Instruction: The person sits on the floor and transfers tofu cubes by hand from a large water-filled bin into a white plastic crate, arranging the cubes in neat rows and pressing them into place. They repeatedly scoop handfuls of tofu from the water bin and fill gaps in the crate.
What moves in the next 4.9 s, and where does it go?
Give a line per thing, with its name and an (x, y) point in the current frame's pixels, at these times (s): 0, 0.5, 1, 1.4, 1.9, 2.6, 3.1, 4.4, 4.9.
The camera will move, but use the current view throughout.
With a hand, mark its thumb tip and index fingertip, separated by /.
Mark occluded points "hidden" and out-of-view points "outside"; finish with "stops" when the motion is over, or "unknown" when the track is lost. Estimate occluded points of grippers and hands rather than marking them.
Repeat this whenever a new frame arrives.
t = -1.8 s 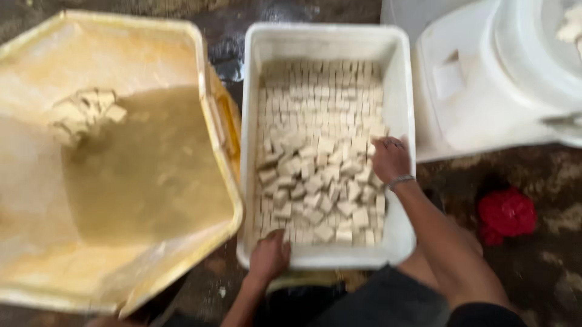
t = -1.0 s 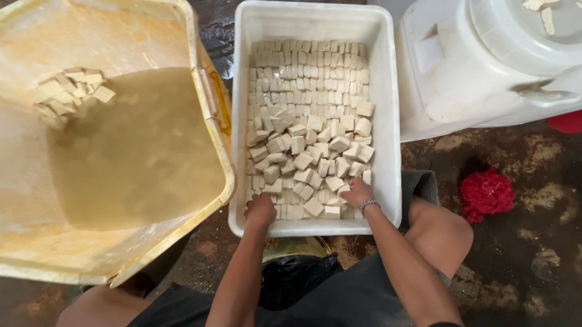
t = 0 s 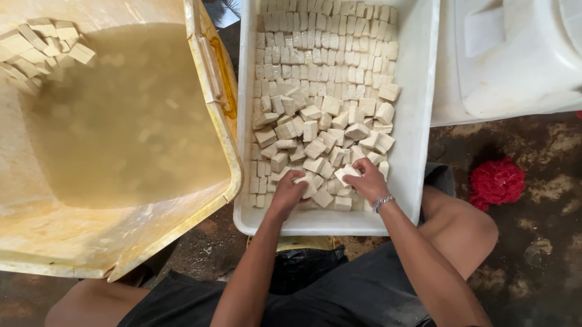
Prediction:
stack of white tofu cubes: (347, 174) (337, 175) (348, 168) (355, 201) (343, 207) hidden hidden hidden hidden
white tofu cube: hidden hidden hidden (309, 183) (309, 183) (301, 191) (345, 196) hidden hidden
left hand: (306, 182)/(306, 175) (315, 164)/(331, 163) (331, 166)/(344, 162) (342, 205)/(349, 196) (333, 211)/(328, 193) (308, 197)/(296, 181) (350, 209)/(336, 191) (343, 216)/(337, 200) (345, 213)/(335, 199)
right hand: (344, 177)/(354, 167) (334, 181)/(348, 166) (345, 182)/(356, 157) (370, 204)/(357, 197) (356, 215)/(351, 210) (357, 212)/(356, 198) (355, 215)/(358, 202) (356, 201)/(355, 200) (368, 209)/(367, 204)

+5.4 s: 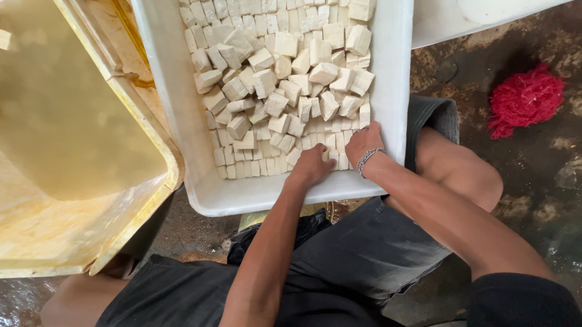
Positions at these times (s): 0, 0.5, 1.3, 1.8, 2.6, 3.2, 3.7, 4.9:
white tofu cube: hidden hidden hidden hidden (255, 142) (255, 120) (263, 142) (297, 157)
left hand: (334, 162)/(323, 148) (329, 165)/(327, 150) (327, 167)/(322, 157) (306, 155)/(308, 155) (257, 150)/(247, 139) (267, 129)/(259, 114) (263, 139)/(263, 132) (298, 165)/(297, 152)
right hand: (361, 156)/(361, 150) (359, 152)/(358, 153) (349, 163)/(342, 157) (318, 124)/(305, 111) (332, 108)/(323, 103) (340, 40)/(360, 24) (328, 47)/(342, 16) (303, 168)/(298, 150)

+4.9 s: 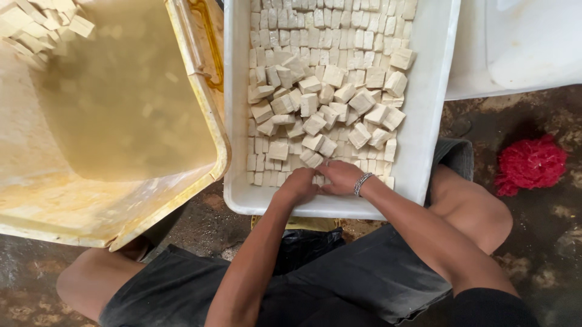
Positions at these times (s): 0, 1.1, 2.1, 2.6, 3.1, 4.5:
stack of white tofu cubes: hidden (315, 125) (335, 139) (330, 138) (303, 139) (294, 177)
left hand: (318, 187)/(317, 175) (290, 162)/(287, 154) (320, 167)/(319, 153) (311, 144)/(315, 135) (285, 129)/(312, 126) (289, 176)/(292, 167)
right hand: (322, 190)/(320, 174) (312, 150)/(316, 138) (335, 148)/(339, 132) (333, 143)/(344, 126) (300, 156)/(308, 129) (299, 185)/(293, 168)

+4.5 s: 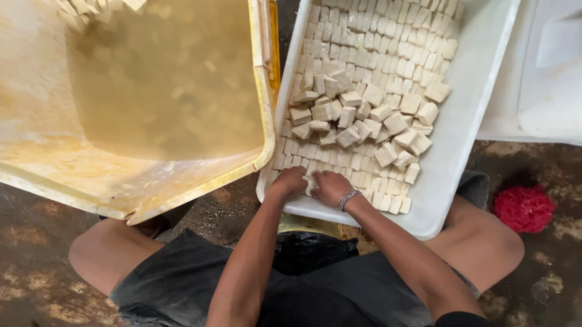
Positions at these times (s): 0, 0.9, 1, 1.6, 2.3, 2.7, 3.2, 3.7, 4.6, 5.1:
stack of white tofu cubes: (310, 184) (321, 191) (321, 191) (321, 191) (321, 191) (321, 191) hidden hidden hidden hidden
handful of white tofu cubes: hidden (361, 109) (367, 91) (354, 127) (349, 133) (395, 121) (399, 112) (303, 145) (297, 177) hidden
left hand: (303, 183)/(305, 175) (249, 139)/(247, 131) (269, 151)/(269, 143) (300, 185)/(295, 175) (301, 189)/(301, 181) (296, 191)/(297, 187) (323, 193)/(305, 185) (335, 182)/(308, 173) (345, 180)/(338, 178) (306, 184)/(303, 179)
right hand: (314, 193)/(310, 176) (353, 110)/(367, 105) (357, 99)/(369, 91) (351, 131)/(357, 116) (346, 146)/(347, 129) (385, 134)/(396, 116) (390, 124)/(403, 101) (305, 161)/(302, 133) (300, 181)/(291, 173) (317, 177)/(317, 169)

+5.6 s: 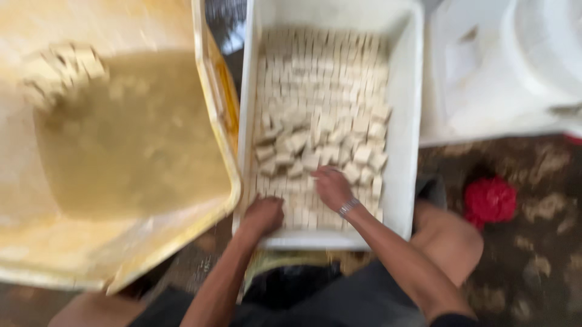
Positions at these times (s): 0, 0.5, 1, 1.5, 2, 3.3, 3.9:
handful of white tofu cubes: hidden (334, 126) (336, 121) (329, 127) (332, 121) (328, 172) (362, 195)
left hand: (279, 215)/(281, 209) (258, 154)/(235, 127) (259, 157)/(238, 133) (259, 159)/(241, 139) (259, 158)/(242, 140) (264, 153)/(247, 140) (265, 148)/(249, 138)
right hand: (315, 183)/(312, 174) (339, 139)/(342, 126) (335, 130)/(339, 114) (328, 134)/(328, 117) (330, 133)/(330, 110) (341, 186)/(326, 164) (374, 202)/(356, 193)

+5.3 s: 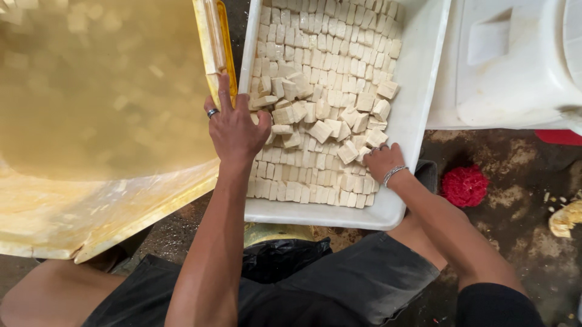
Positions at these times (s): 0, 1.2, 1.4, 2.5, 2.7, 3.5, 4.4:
handful of white tofu cubes: (327, 130) (318, 125) (326, 119) (320, 180) (326, 176) stops
handful of white tofu cubes: hidden hidden hidden hidden hidden (323, 105) (331, 91)
right hand: (373, 165)/(370, 161) (319, 138)/(313, 121) (329, 132)/(331, 113) (328, 188)/(314, 169) (341, 143)/(331, 128) (313, 102)/(330, 100) (317, 100)/(330, 86)

